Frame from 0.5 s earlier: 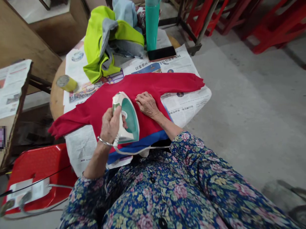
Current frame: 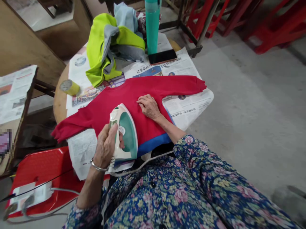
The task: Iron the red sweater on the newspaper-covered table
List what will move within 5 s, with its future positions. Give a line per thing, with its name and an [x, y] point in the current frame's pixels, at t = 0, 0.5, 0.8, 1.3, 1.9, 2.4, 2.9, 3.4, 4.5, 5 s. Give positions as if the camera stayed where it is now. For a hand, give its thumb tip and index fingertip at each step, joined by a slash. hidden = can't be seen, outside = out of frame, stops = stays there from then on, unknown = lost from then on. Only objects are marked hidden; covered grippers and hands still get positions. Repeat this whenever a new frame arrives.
green and white clothes iron: [124, 132] [120, 115] [108, 132] [120, 119] [102, 129] [102, 129] [103, 121] [105, 123] [121, 121] [102, 137]
left hand: [122, 122]/[117, 132] [114, 96]/[112, 108] [101, 117]/[100, 129] [118, 104]/[114, 114] [96, 113]/[95, 124] [101, 119]/[102, 131] [101, 110]/[100, 121] [100, 108]/[98, 117] [119, 107]/[114, 116] [97, 126]/[95, 139]
right hand: [139, 103]/[134, 104] [139, 104]/[134, 105] [138, 103]/[134, 105] [139, 104]/[134, 105] [135, 106]/[133, 106] [108, 96]/[106, 95] [108, 89]/[106, 87] [134, 109]/[129, 104] [136, 107]/[130, 102] [137, 106]/[130, 102]

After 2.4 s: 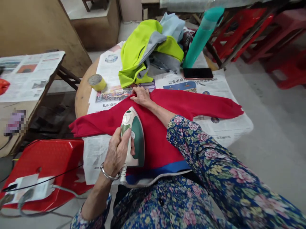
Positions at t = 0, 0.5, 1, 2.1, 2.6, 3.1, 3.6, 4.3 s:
green and white clothes iron: [133, 137] [134, 128] [133, 129] [153, 132] [131, 145] [155, 152] [147, 152] [164, 172]
left hand: [136, 127]/[130, 138] [136, 116]/[129, 126] [133, 113]/[127, 121] [155, 117]/[146, 125] [129, 133]/[122, 146] [161, 147]/[149, 154] [147, 144]/[138, 151] [166, 179]/[158, 176]
right hand: [131, 97]/[129, 95] [132, 90]/[130, 87] [156, 117]/[151, 110] [160, 116]/[153, 109] [161, 115]/[153, 109] [162, 113]/[154, 108] stops

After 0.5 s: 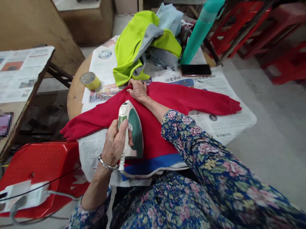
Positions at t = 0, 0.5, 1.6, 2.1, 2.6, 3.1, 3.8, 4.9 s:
green and white clothes iron: [131, 130] [130, 131] [150, 133] [128, 149] [153, 155] [144, 155] [163, 176] [141, 153]
left hand: [132, 117]/[126, 128] [129, 113]/[123, 123] [153, 118]/[143, 126] [126, 136]/[119, 149] [160, 149]/[147, 157] [144, 147]/[135, 154] [165, 184]/[157, 180] [141, 152]/[128, 158]
right hand: [128, 89]/[126, 86] [154, 117]/[148, 109] [157, 115]/[151, 108] [158, 114]/[151, 108] [160, 112]/[151, 106] [161, 112]/[151, 106] [162, 113]/[152, 107] [161, 114]/[152, 110]

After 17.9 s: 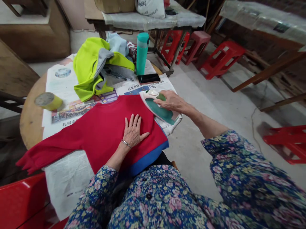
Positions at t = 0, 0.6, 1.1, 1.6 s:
green and white clothes iron: [161, 107] [144, 97] [166, 108] [157, 112]
right hand: [152, 101]/[158, 101] [135, 93]/[143, 91] [159, 99]/[166, 100] [148, 104]/[156, 104]

